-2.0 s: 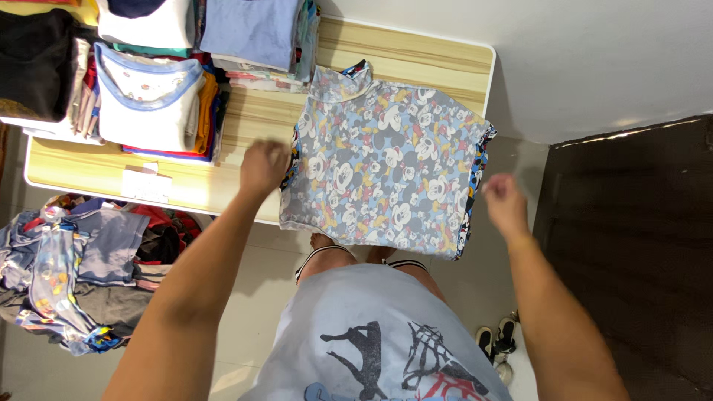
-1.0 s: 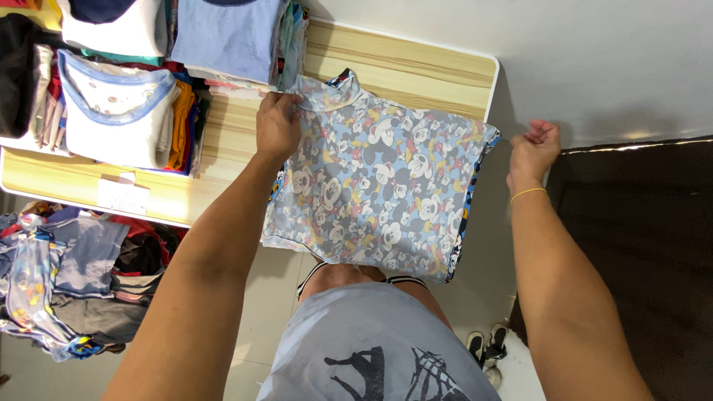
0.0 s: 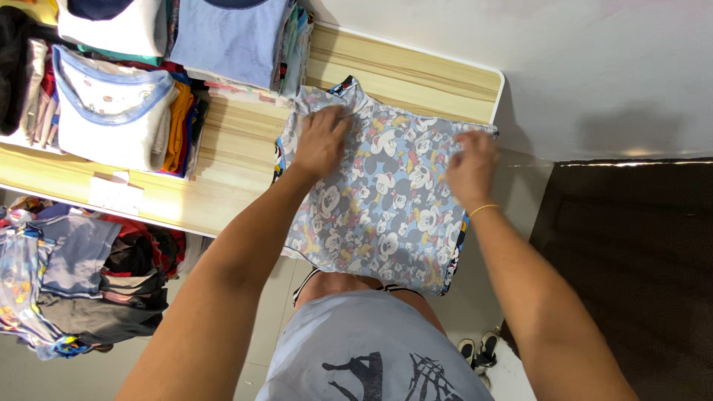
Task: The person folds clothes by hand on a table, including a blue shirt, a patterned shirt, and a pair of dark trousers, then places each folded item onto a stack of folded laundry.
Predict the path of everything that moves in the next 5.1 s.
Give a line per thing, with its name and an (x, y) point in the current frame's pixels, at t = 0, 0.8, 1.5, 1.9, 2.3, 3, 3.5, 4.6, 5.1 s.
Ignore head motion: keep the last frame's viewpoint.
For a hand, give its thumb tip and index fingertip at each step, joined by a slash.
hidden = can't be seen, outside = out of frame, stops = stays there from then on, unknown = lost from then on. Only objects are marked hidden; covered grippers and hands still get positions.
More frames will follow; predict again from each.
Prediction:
left hand: (339, 138)/(351, 117) (311, 222)/(304, 189) (279, 226)/(261, 212) (273, 217)/(257, 213) (275, 186)/(261, 179) (281, 148)/(267, 138) (260, 274)/(279, 258) (266, 199)/(265, 204) (279, 211)/(268, 196)
right hand: (458, 157)/(456, 140) (400, 256)/(404, 223) (405, 269)/(409, 235) (405, 268)/(411, 233) (441, 248)/(461, 224) (446, 287)/(449, 278) (451, 298)/(467, 277) (493, 242)/(488, 247) (459, 232)/(467, 224)

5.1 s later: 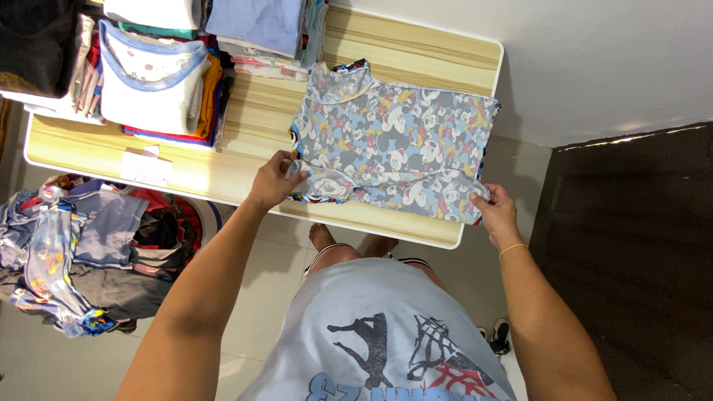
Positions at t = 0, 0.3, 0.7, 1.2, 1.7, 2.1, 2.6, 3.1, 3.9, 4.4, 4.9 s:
left hand: (304, 174)/(293, 162) (296, 167)/(293, 167) (305, 156)/(294, 148) (323, 203)/(322, 196) (316, 214)/(319, 203) (339, 145)/(335, 140) (340, 194)/(338, 176) (304, 156)/(293, 148) (314, 176)/(311, 156) (301, 175)/(295, 155) (291, 184)/(285, 182)
right hand: (472, 195)/(479, 188) (479, 196)/(486, 192) (476, 191)/(489, 178) (473, 203)/(480, 196) (479, 220)/(480, 202) (474, 192)/(484, 176) (476, 197)/(485, 183) (414, 188)/(411, 176) (368, 195)/(364, 170) (370, 189)/(368, 158) (370, 204)/(352, 186)

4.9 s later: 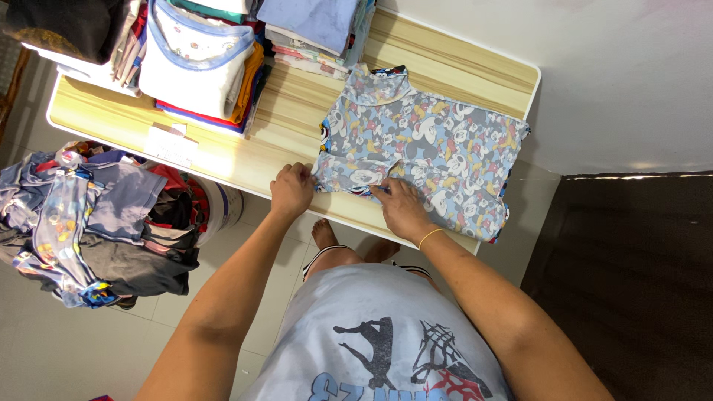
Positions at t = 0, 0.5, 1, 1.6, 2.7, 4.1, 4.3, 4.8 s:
left hand: (312, 178)/(307, 175) (325, 165)/(313, 160) (331, 166)/(321, 159) (332, 171)/(328, 165) (326, 170)/(322, 168) (324, 173)/(317, 165) (323, 173)/(315, 166) (329, 172)/(331, 162)
right hand: (389, 207)/(373, 187) (479, 199)/(491, 182) (493, 212)/(503, 207) (501, 236)/(509, 230) (496, 228)/(498, 226) (385, 199)/(378, 183) (391, 186)/(388, 174) (382, 197)/(374, 186)

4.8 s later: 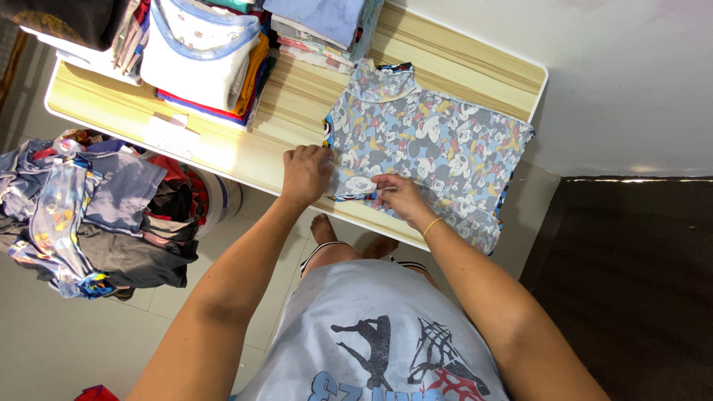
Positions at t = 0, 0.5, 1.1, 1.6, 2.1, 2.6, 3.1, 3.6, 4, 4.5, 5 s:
Mickey Mouse patterned shirt: (423, 156) (423, 155) (423, 159) (426, 160) (422, 159) (422, 162) (420, 170) (419, 176) (409, 173) (402, 198) (404, 202)
left hand: (327, 166)/(329, 156) (325, 158)/(318, 155) (331, 192)/(319, 194) (333, 176)/(326, 169) (326, 175)/(323, 157) (341, 210)/(347, 178) (357, 218)/(359, 183) (343, 160)/(339, 131) (350, 91)/(344, 88) (319, 162)/(317, 150) (318, 163)/(316, 153)
right hand: (380, 193)/(372, 181) (379, 196)/(378, 179) (375, 190)/(375, 176) (379, 195)/(379, 175) (378, 199)/(379, 177) (394, 214)/(388, 192) (463, 246)/(472, 224) (483, 215)/(490, 201) (506, 151)/(513, 128) (501, 225)/(497, 211) (501, 235)/(496, 220)

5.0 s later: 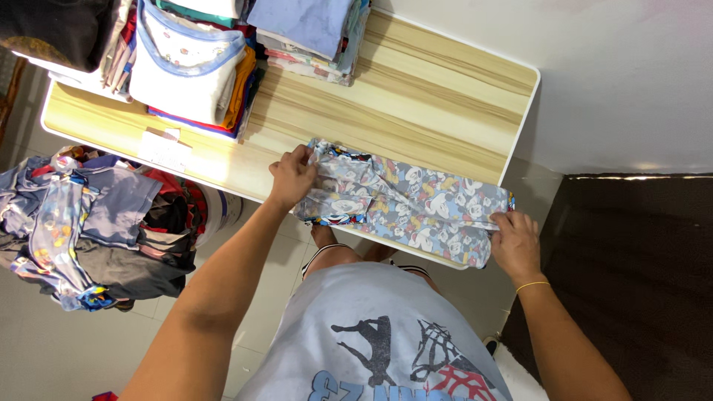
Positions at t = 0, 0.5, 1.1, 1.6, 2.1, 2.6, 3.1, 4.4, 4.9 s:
Mickey Mouse patterned shirt: (401, 204) (404, 205) (405, 204) (408, 207) (406, 205) (383, 195) (385, 195) (355, 191) (350, 190)
left hand: (314, 167)/(312, 157) (321, 165)/(314, 154) (345, 190)/(356, 161) (366, 208)/(374, 197) (361, 204)/(364, 195) (340, 203)/(344, 187) (338, 203)/(338, 194) (352, 214)/(348, 166) (334, 202)/(332, 198)
right hand: (499, 234)/(493, 219) (491, 236)/(495, 226) (493, 216)/(495, 217) (495, 223)/(494, 218) (475, 218)/(486, 203) (384, 202)/(397, 186) (432, 213)/(440, 209) (357, 221)/(359, 171) (359, 200)/(367, 184)

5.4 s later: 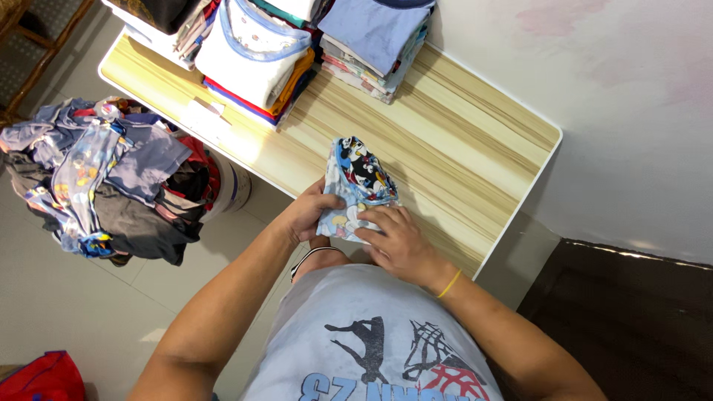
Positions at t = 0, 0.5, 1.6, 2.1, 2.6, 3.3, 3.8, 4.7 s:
Mickey Mouse patterned shirt: (356, 193) (371, 216) outside (350, 16) stops
light blue cartoon-print shorts: (82, 184) (82, 184) (82, 184) (82, 184) (82, 184) (83, 211) (105, 203) (248, 225)
left hand: (344, 204)/(356, 178) (342, 226)/(362, 196) (372, 40)/outside (323, 111)/(330, 94) (237, 231)/(233, 220) (122, 255)/(110, 255) (96, 249)/(80, 252) (194, 242)/(189, 226)
right hand: (367, 248)/(358, 230) (416, 221)/(394, 210) (396, 36)/(418, 18) (420, 131)/(434, 112) (371, 195)/(372, 182) (284, 207)/(282, 194) (259, 201)/(259, 188) (269, 207)/(267, 199)

